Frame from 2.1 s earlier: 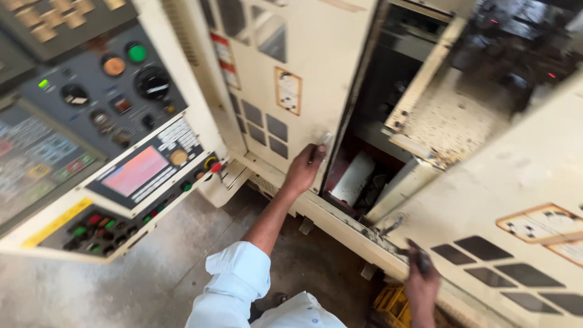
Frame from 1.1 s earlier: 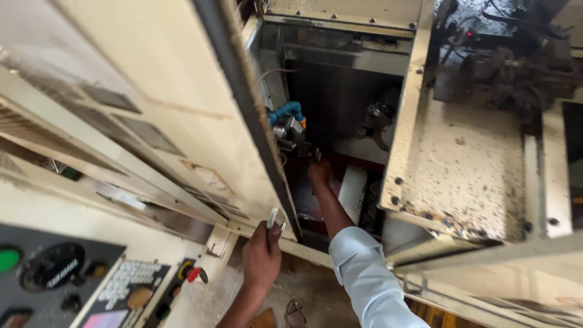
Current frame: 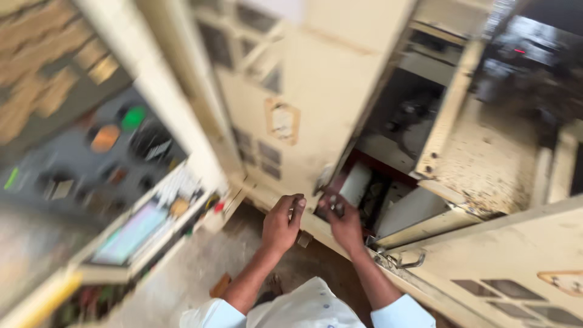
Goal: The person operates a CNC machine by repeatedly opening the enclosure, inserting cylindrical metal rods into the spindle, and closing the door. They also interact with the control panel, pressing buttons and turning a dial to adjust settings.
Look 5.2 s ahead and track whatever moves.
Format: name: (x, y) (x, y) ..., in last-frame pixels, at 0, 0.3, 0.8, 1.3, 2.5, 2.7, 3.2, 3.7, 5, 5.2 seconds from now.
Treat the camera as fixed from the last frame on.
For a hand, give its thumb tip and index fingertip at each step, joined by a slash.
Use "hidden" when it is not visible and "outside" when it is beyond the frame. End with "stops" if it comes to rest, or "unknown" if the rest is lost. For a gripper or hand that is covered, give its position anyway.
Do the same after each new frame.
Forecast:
cream sliding door with one orange label and red warning labels: (273, 96) (273, 96) (317, 128) (355, 156) (325, 156) stops
cream sliding door with two orange labels and taped window: (528, 264) (528, 264) outside outside outside outside outside (461, 276) stops
shiny cylindrical steel rod: (335, 206) (349, 204) (412, 263) (429, 282) (452, 306) (451, 308) (446, 297) (358, 243) hidden hidden
cylindrical steel rod: (291, 211) (316, 246) (359, 238) (399, 258) hidden hidden (419, 254) (321, 233) hidden hidden
left hand: (301, 201)/(300, 196) (324, 237)/(324, 231) (372, 233)/(361, 213) (406, 252)/(405, 243) (468, 218)/(472, 208) (465, 221)/(465, 214) (426, 255)/(434, 245) (328, 232)/(332, 223) (225, 209)/(226, 211) (327, 218)/(324, 201)
right hand: (323, 204)/(326, 195) (337, 208)/(338, 194) (399, 259)/(415, 252) (417, 276)/(431, 269) (444, 297)/(452, 294) (445, 297)/(453, 294) (442, 292)/(451, 286) (347, 237)/(347, 230) (312, 227)/(312, 222) (330, 232)/(329, 227)

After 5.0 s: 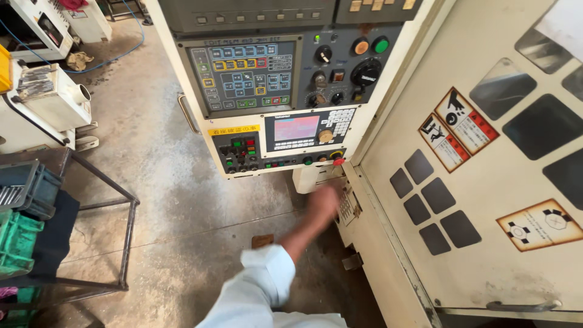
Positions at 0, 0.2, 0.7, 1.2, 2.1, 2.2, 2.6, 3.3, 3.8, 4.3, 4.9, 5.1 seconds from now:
cream sliding door with one orange label and red warning labels: (524, 182) (524, 182) (520, 180) (522, 195) (517, 197) (519, 197) (524, 197) (534, 199) (532, 207) stops
left hand: (336, 198)/(334, 201) (448, 288)/(455, 268) (503, 325)/(512, 298) outside/(498, 304) (480, 325)/(489, 299) (481, 324)/(490, 299) (492, 319)/(494, 307) (490, 319)/(497, 313) outside outside outside outside
right hand: (417, 283)/(417, 278) (432, 306)/(433, 300) outside outside outside outside outside outside outside outside outside outside

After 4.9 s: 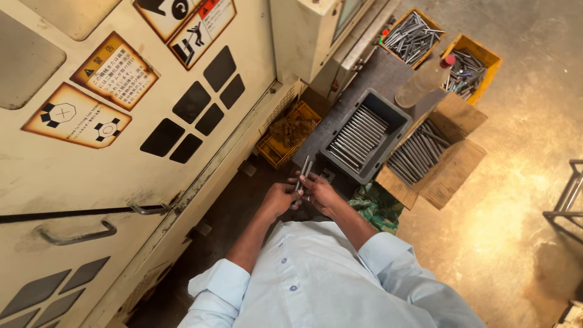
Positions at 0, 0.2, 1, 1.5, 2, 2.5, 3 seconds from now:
shiny cylindrical steel rod: (307, 172) (306, 163) (298, 211) (284, 198) (238, 193) (189, 246) (187, 292)
cylindrical steel rod: (301, 178) (300, 169) (290, 213) (278, 203) (238, 203) (192, 256) (189, 301)
left hand: (301, 192)/(301, 196) (299, 185)/(302, 188) (288, 234)/(293, 227) (272, 240)/(269, 208) (252, 235)/(249, 220) (217, 281)/(209, 270) outside/(205, 318)
right hand: (303, 176)/(296, 174) (302, 169)/(296, 164) (298, 219)/(307, 182) (288, 190)/(294, 163) (241, 189)/(231, 167) (191, 246)/(174, 222) (188, 288)/(175, 261)

